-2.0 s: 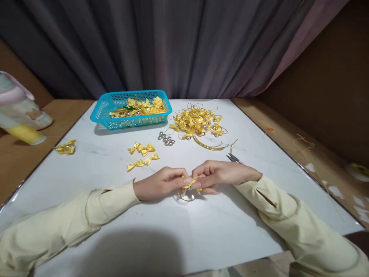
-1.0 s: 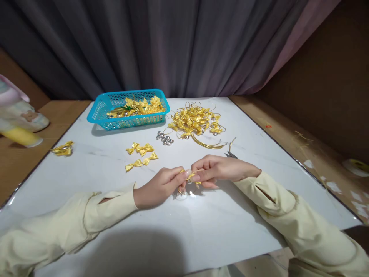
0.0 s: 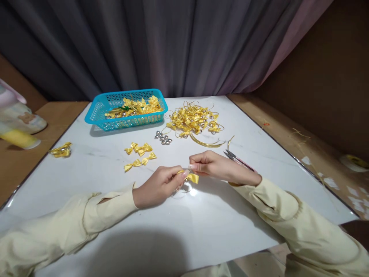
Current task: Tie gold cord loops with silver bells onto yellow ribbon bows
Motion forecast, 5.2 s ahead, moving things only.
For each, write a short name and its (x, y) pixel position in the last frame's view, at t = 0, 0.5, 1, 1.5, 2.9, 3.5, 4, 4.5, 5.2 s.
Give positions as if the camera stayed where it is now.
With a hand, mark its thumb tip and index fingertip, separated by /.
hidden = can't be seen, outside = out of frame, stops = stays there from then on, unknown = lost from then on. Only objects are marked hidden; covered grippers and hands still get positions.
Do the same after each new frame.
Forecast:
yellow ribbon bow with silver bell and gold cord loop: (190, 178) (189, 177) (186, 171) (187, 176) (181, 172) (183, 176) (181, 180) (184, 193) (176, 173)
left hand: (188, 173)/(178, 188) (187, 171)/(176, 188) (186, 165)/(175, 180) (188, 168)/(175, 183) (182, 167)/(178, 181) (184, 168)/(179, 172) (181, 169)/(186, 176) (194, 186)/(187, 185) (179, 158)/(179, 163)
right hand: (184, 168)/(202, 172) (185, 162)/(192, 167) (193, 149)/(182, 144) (189, 151)/(188, 157) (183, 167)/(185, 185) (194, 143)/(189, 151) (189, 147)/(185, 153) (189, 153)/(182, 150) (241, 163)/(239, 166)

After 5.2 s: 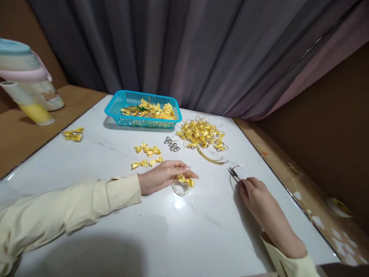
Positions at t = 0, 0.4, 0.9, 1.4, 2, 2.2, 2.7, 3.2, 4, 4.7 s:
yellow ribbon bow with silver bell and gold cord loop: (184, 182) (184, 179) (184, 181) (179, 181) (177, 183) (178, 182) (177, 186) (180, 188) (186, 165) (188, 182)
pink-handled thread snips: (238, 178) (264, 195) (215, 201) (192, 189) (190, 188) (190, 188) (190, 186) (217, 188) hidden hidden
left hand: (190, 168)/(188, 172) (189, 164)/(184, 169) (189, 167)/(185, 171) (191, 170)/(189, 174) (191, 171)/(190, 175) (191, 171)/(190, 174) (191, 168)/(188, 171) (178, 159)/(166, 166) (184, 169)/(183, 160) (186, 185)/(184, 178)
right hand: (242, 185)/(239, 187) (269, 197)/(263, 196) (212, 201)/(210, 193) (190, 189)/(191, 197) (188, 186)/(193, 200) (188, 186)/(193, 201) (189, 185)/(192, 200) (216, 189)/(216, 187) (199, 170)/(192, 172) (196, 177)/(188, 173)

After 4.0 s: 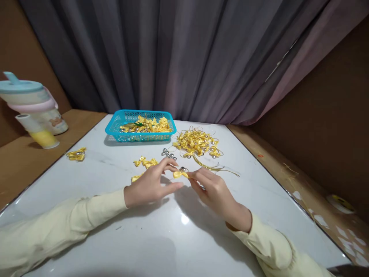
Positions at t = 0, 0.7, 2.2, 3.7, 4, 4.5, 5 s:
yellow ribbon bow with silver bell and gold cord loop: (180, 174) (183, 190) (180, 182) (178, 175) (179, 177) (178, 173) (176, 170)
left hand: (179, 178)/(179, 169) (182, 193)/(180, 186) (181, 184)/(178, 189) (176, 178)/(177, 179) (177, 179)/(178, 181) (175, 177)/(176, 176) (171, 173)/(173, 171)
right hand: (193, 178)/(187, 181) (191, 185)/(183, 181) (195, 186)/(188, 183) (188, 182)/(189, 191) (195, 180)/(189, 175) (193, 176)/(194, 172) (186, 182)/(183, 184)

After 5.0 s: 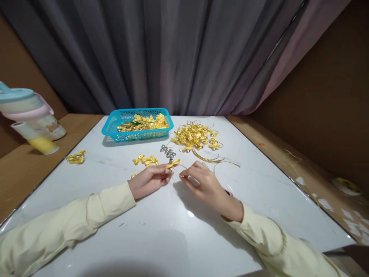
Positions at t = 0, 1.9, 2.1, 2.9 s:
right hand: (184, 176)/(181, 179) (133, 173)/(128, 169) (118, 166)/(115, 150) (168, 178)/(171, 183)

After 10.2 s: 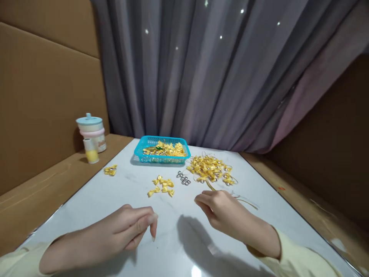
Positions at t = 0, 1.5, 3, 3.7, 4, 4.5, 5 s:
yellow ribbon bow: (157, 180) (157, 180) (173, 186) (182, 180) (193, 222) (195, 209) (194, 213)
left hand: (154, 218)/(152, 242) (178, 231)/(182, 246) (176, 184)/(174, 184) (185, 186)/(179, 186) (197, 230)/(190, 224) (187, 207)/(181, 222) (186, 224)/(188, 215)
right hand: (204, 203)/(206, 216) (226, 184)/(223, 178) (206, 196)/(199, 197) (205, 197)/(198, 200) (192, 218)/(192, 231) (200, 204)/(199, 216) (199, 210)/(199, 221)

